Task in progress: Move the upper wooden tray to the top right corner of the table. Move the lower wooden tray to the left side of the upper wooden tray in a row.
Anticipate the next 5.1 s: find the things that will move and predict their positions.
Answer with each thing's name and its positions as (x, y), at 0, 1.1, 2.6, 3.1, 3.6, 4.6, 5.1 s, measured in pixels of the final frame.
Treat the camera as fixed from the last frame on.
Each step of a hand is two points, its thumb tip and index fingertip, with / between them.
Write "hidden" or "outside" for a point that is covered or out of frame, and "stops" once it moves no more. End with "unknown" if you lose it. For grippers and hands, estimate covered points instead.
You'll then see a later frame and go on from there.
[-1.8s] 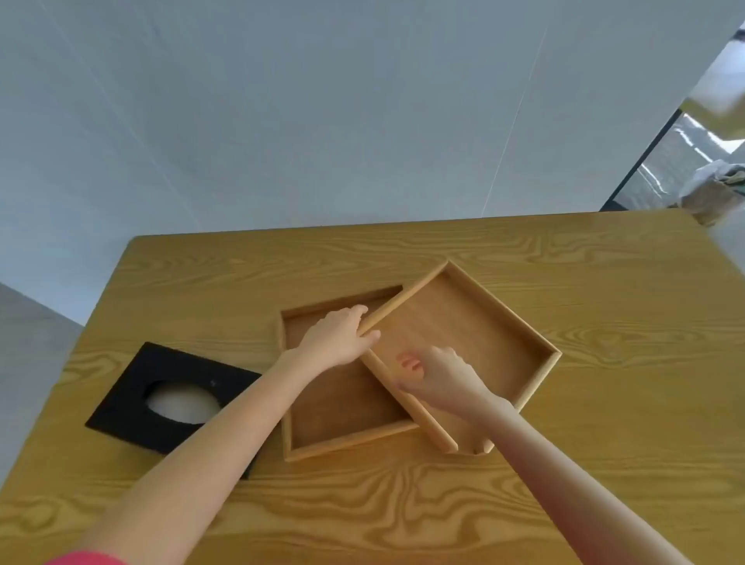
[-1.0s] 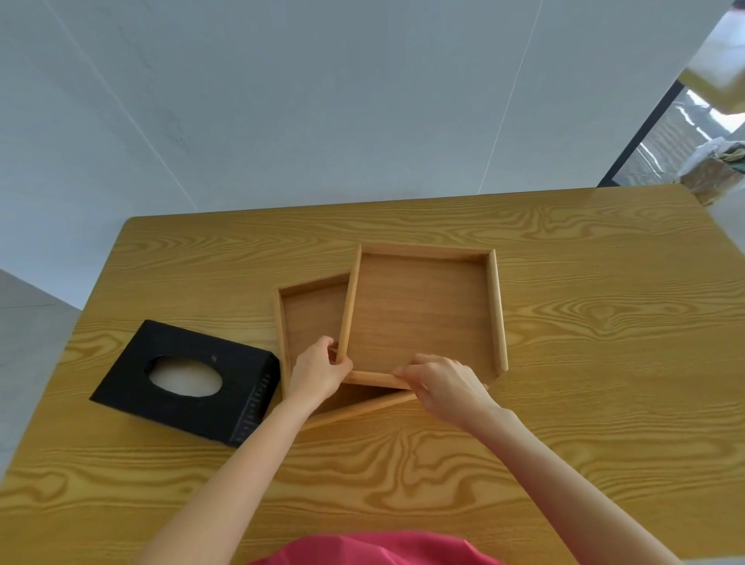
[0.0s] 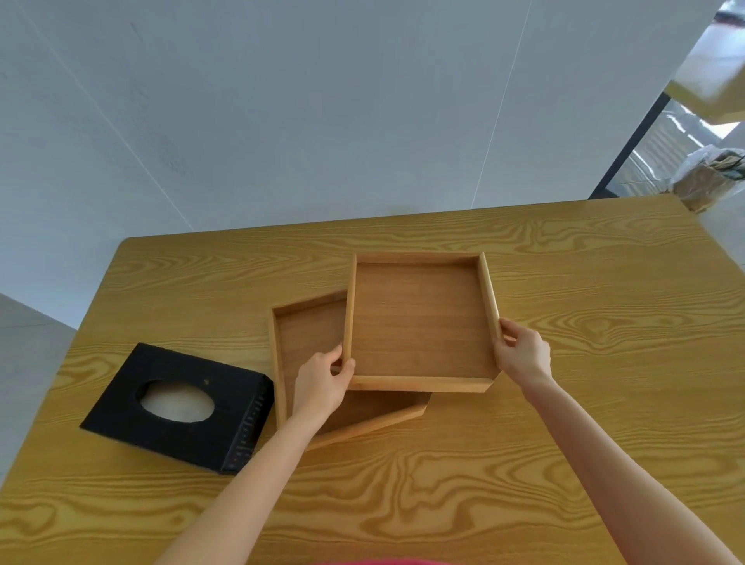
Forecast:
square wooden tray: (421, 322) (469, 266) (429, 254) stops
square wooden tray: (328, 355) (328, 355) (328, 355) (328, 355) (328, 355) (300, 356) (298, 311)
left hand: (353, 355)/(339, 339) (420, 297)/(403, 286) (394, 299)/(406, 287) (393, 301)/(400, 277) (343, 387)/(334, 351) (268, 428)/(301, 402) (266, 370)/(299, 340)
right hand: (499, 337)/(502, 317) (540, 262)/(540, 247) (440, 299)/(430, 289) (433, 302)/(424, 277) (364, 394)/(356, 369) (334, 415)/(324, 405) (325, 358)/(317, 349)

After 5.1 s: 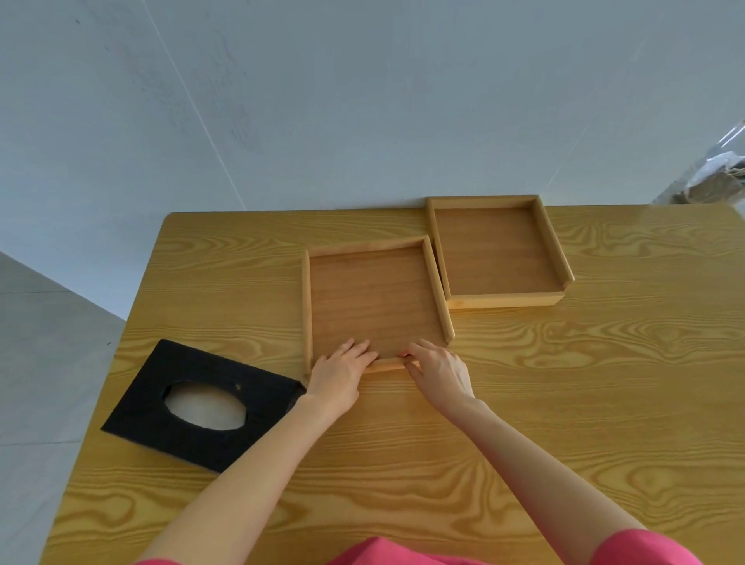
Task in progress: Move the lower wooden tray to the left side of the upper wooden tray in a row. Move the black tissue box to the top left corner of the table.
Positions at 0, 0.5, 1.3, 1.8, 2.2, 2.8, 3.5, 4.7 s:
square wooden tray: (375, 305) (372, 253) stops
black tissue box: (206, 407) (206, 407) (206, 407) (219, 405) (224, 401) (299, 398) (310, 398) (221, 285)
left hand: (348, 366)/(378, 336) (346, 310)/(372, 281) (333, 329)/(333, 299) (202, 365)/(187, 332) (171, 387)/(151, 363) (221, 401)/(209, 377) (232, 422)/(230, 411) (156, 299)/(147, 279)
right hand: (410, 357)/(398, 347) (398, 301)/(393, 295) (372, 339)/(372, 311) (264, 416)/(288, 396) (267, 422)/(285, 407) (359, 402)/(358, 393) (377, 406)/(364, 427) (254, 284)/(270, 261)

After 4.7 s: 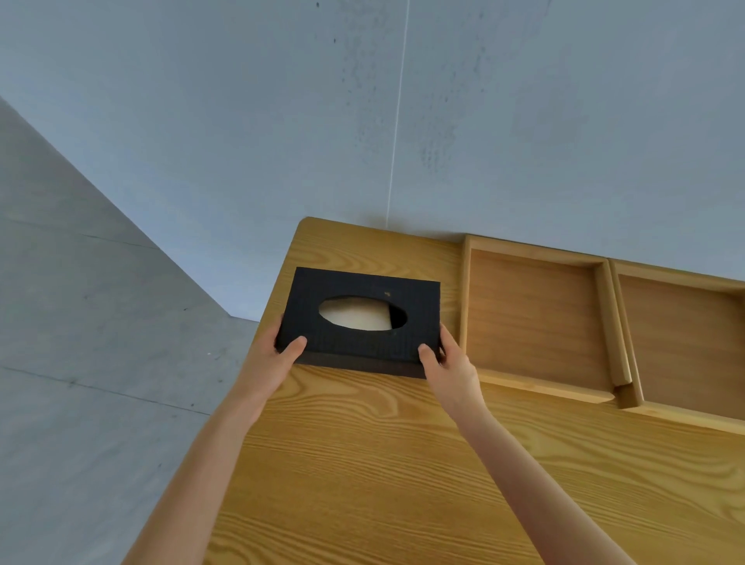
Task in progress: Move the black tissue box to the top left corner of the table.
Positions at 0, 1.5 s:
black tissue box: (362, 318) (349, 233)
left hand: (309, 333)/(296, 303) (325, 265)/(299, 221)
right hand: (421, 341)/(435, 312) (388, 281)/(398, 246)

